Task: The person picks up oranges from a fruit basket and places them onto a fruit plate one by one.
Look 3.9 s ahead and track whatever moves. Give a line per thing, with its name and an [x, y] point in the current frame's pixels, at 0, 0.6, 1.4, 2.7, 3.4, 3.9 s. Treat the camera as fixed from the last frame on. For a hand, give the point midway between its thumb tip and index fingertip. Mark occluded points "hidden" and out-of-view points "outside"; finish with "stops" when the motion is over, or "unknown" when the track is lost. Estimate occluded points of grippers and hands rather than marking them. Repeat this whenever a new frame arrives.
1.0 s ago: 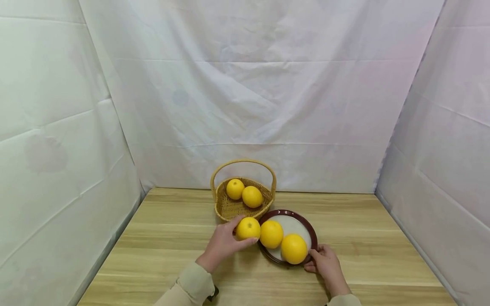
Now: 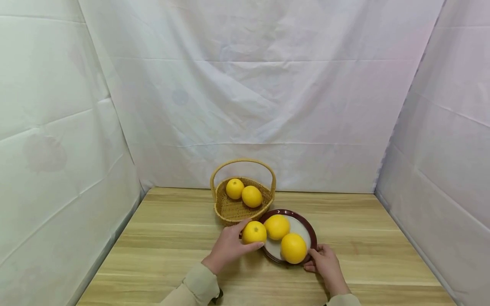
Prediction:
orange with a visible stem spot: [254, 235] [261, 235] [267, 234] stops
smooth yellow orange: [277, 227] [272, 221] [274, 218] stops
left hand: [257, 232] [264, 233] [271, 233] stops

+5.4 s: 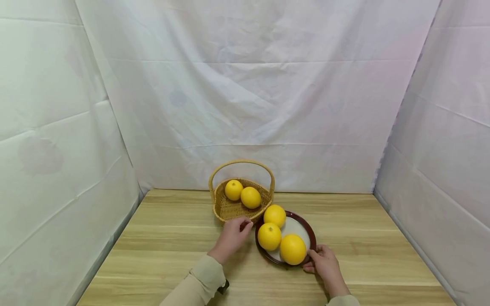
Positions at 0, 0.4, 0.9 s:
left hand: [252, 227] [250, 222] [248, 214]

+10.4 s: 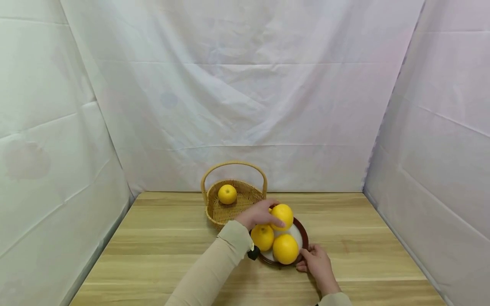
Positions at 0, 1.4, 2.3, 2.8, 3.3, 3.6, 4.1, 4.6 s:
smooth yellow orange: [281, 218] [288, 222] [289, 225] stops
left hand: [283, 215] [291, 222] [292, 225] [294, 224] [294, 225] [294, 224] [294, 220] [289, 218]

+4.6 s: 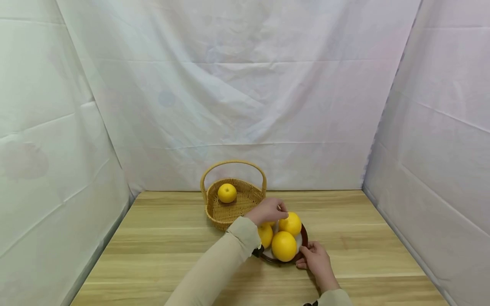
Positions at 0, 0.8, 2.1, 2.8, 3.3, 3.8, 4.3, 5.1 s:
left hand: [288, 217] [281, 214] [257, 207] [241, 199] [229, 194] stops

